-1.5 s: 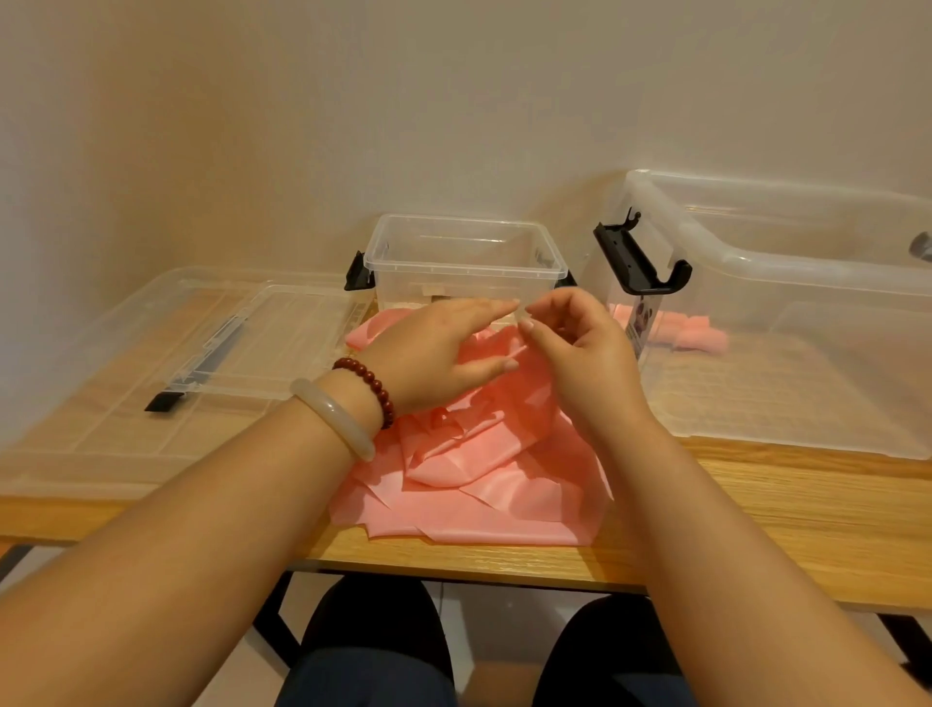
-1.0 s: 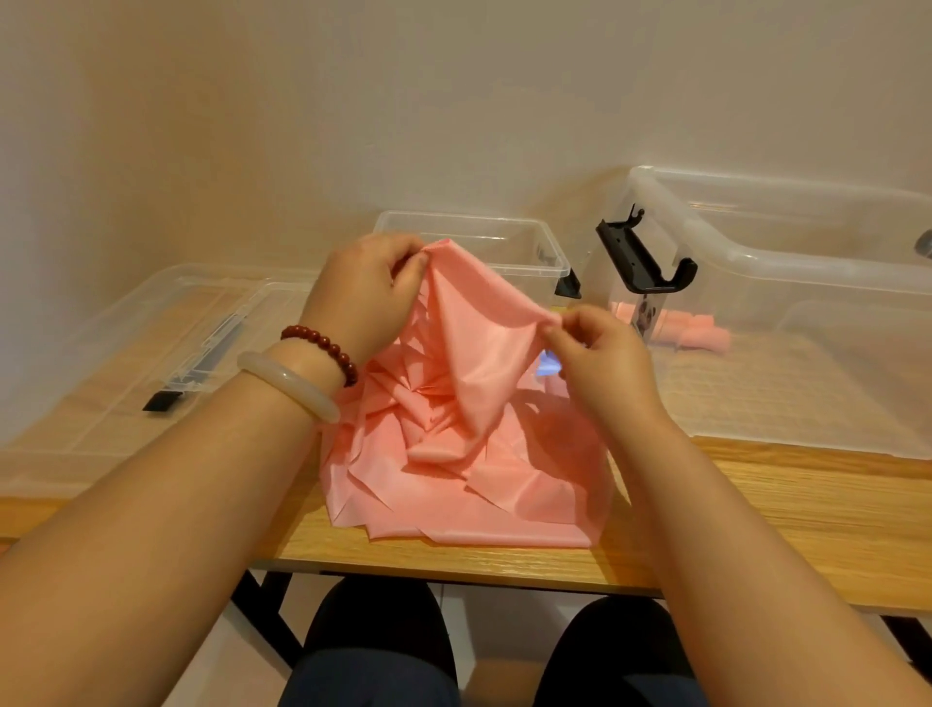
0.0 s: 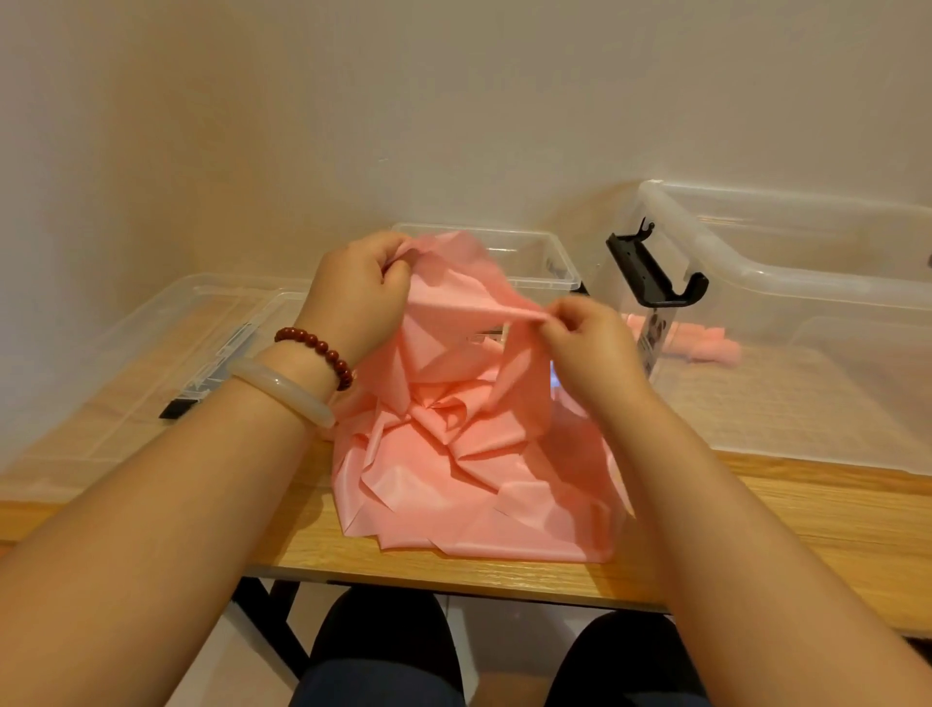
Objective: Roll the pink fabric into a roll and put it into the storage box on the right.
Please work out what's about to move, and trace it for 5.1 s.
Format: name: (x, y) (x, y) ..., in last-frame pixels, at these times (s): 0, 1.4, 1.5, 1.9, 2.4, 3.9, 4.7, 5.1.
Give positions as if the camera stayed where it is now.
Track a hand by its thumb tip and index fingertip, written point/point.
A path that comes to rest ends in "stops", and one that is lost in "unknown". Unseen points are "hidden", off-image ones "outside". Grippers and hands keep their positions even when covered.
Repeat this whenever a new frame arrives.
pink fabric strip: (459, 343) (465, 339) (464, 324) (452, 336) (452, 340) (472, 345) (463, 343) (461, 338)
left hand: (403, 250)/(413, 275) (445, 260)/(460, 273) (437, 229)/(460, 237) (432, 212)/(455, 212) (458, 232)/(444, 209) (457, 281)/(428, 254) (447, 240)/(423, 172) (458, 270)/(423, 170)
right hand: (542, 325)/(529, 334) (563, 266)/(547, 257) (568, 218)/(553, 204) (538, 223)/(515, 201) (475, 271)/(482, 235) (547, 235)/(529, 219) (525, 231)/(548, 199) (486, 285)/(504, 281)

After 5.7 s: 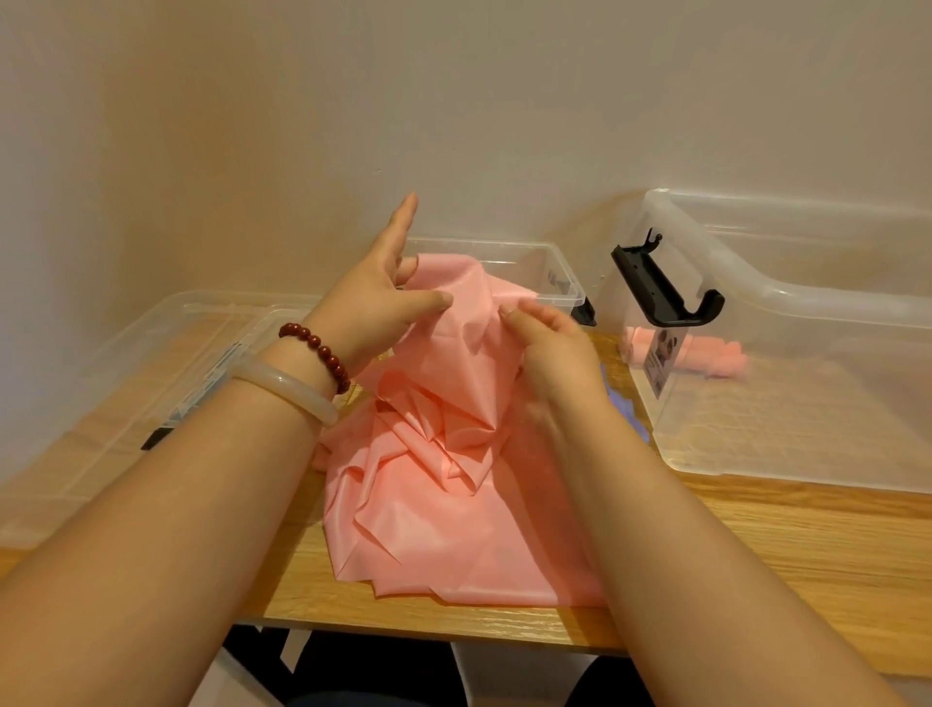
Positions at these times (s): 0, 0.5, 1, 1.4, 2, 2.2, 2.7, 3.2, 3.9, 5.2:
pink fabric strip: (462, 372) (468, 359) (473, 376) (474, 369) (466, 380) (466, 385) (467, 357) (463, 379) (440, 378) (486, 352)
left hand: (448, 302)/(410, 194) (430, 289)/(378, 203) (454, 289)/(456, 281) (435, 248)/(438, 253) (466, 281)/(453, 259) (455, 288)/(456, 281) (424, 226)/(434, 229) (446, 291)/(452, 277) (418, 244)/(439, 224) (465, 257)/(435, 244)
right hand: (495, 310)/(511, 301) (527, 252)/(521, 198) (509, 267)/(519, 271) (530, 274)/(524, 272) (515, 263)/(536, 279) (518, 292)/(520, 291) (569, 255)/(550, 247) (518, 297)/(523, 291) (538, 253)/(526, 232) (552, 212)/(536, 214)

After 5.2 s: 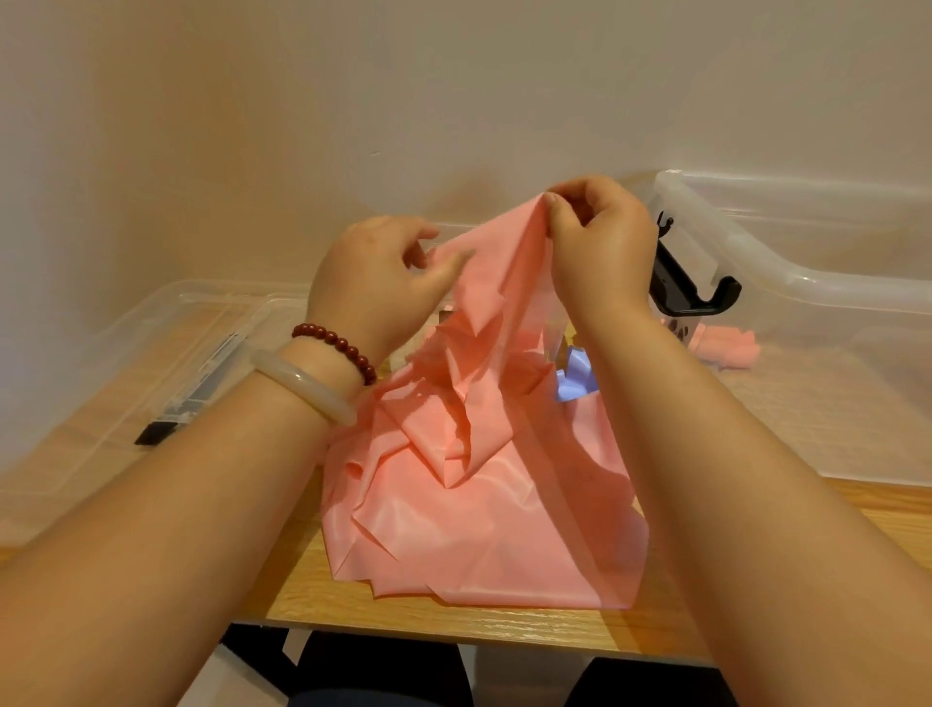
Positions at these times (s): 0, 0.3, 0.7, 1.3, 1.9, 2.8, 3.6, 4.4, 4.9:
pink fabric strip: (488, 343) (493, 332) (473, 364) (458, 368) (470, 337) (481, 364) (492, 349) (491, 407) (517, 396)
left hand: (465, 243)/(434, 229) (445, 232)/(437, 187) (406, 233)/(407, 205) (398, 292)/(391, 264) (406, 214)/(404, 177) (432, 314)/(438, 327) (412, 207)/(392, 162) (436, 315)/(407, 298) (456, 314)/(457, 308)
right hand: (558, 194)/(541, 197) (573, 166)/(556, 155) (548, 235)/(551, 217) (534, 288)/(531, 312) (552, 225)/(543, 187) (520, 305)/(532, 343) (560, 192)/(566, 174) (517, 322)/(553, 325) (545, 271)/(525, 278)

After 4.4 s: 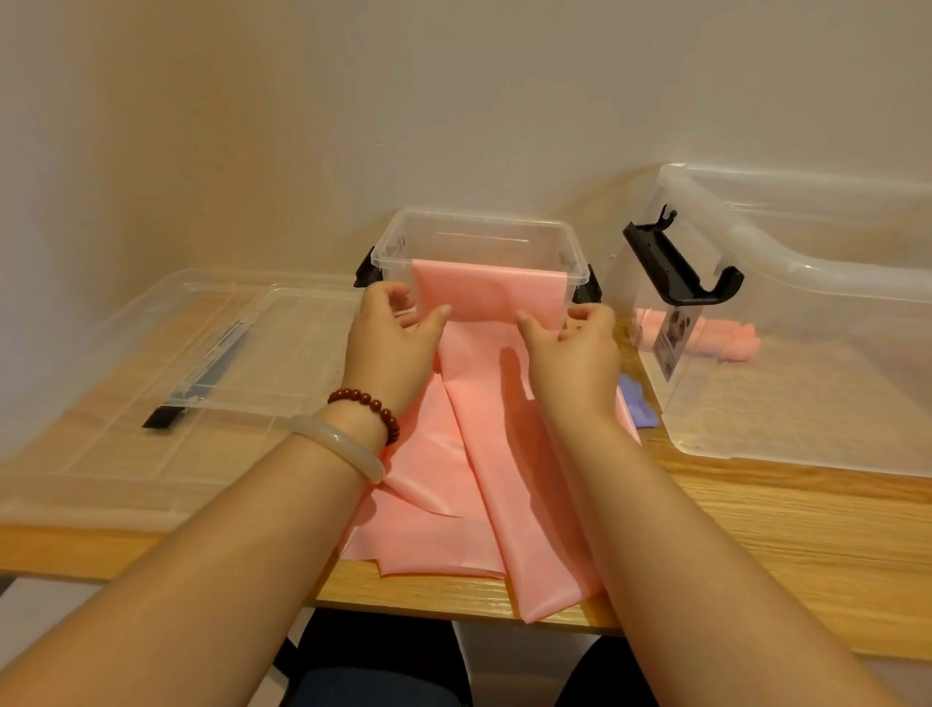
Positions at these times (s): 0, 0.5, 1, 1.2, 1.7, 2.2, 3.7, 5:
pink fabric strip: (495, 394) (521, 382) (499, 392) (492, 352) (466, 354) (469, 356) (494, 346) (494, 352)
left hand: (442, 302)/(413, 285) (463, 300)/(463, 296) (439, 289)/(455, 271) (434, 277)/(428, 209) (429, 236)/(422, 201) (427, 303)/(392, 286) (446, 352)/(438, 364) (449, 371)/(464, 372)
right hand: (522, 310)/(557, 314) (551, 259)/(531, 266) (549, 294)/(538, 295) (559, 257)/(558, 222) (537, 247)/(552, 218) (509, 314)/(542, 322) (524, 356)/(532, 374) (536, 379)/(530, 374)

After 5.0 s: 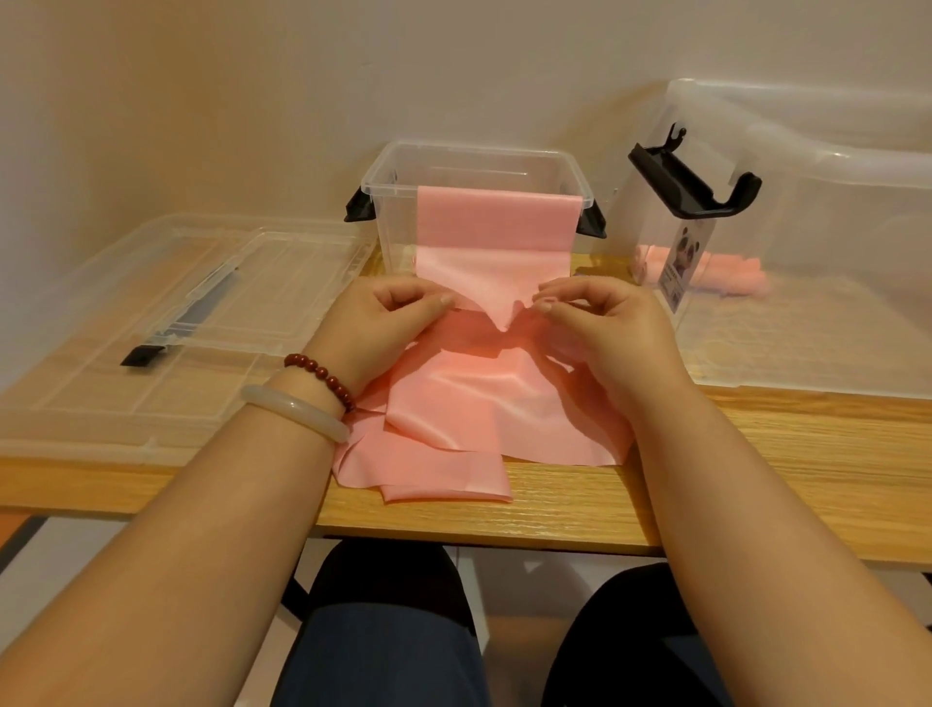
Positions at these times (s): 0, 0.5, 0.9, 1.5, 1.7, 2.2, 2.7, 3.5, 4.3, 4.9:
left hand: (448, 299)/(464, 298) (428, 291)/(425, 255) (425, 280)/(433, 254) (431, 284)/(443, 297) (434, 292)/(440, 308) (435, 312)/(441, 302) (424, 305)/(429, 291) (423, 297)/(431, 301) (417, 296)/(427, 292) (426, 295)/(438, 289)
right hand: (540, 306)/(533, 300) (572, 282)/(577, 274) (577, 303)/(554, 297) (529, 321)/(541, 293) (543, 311)/(541, 316) (539, 323)/(539, 310) (545, 292)/(544, 319) (549, 299)/(549, 309) (556, 299)/(550, 299) (570, 292)/(584, 293)

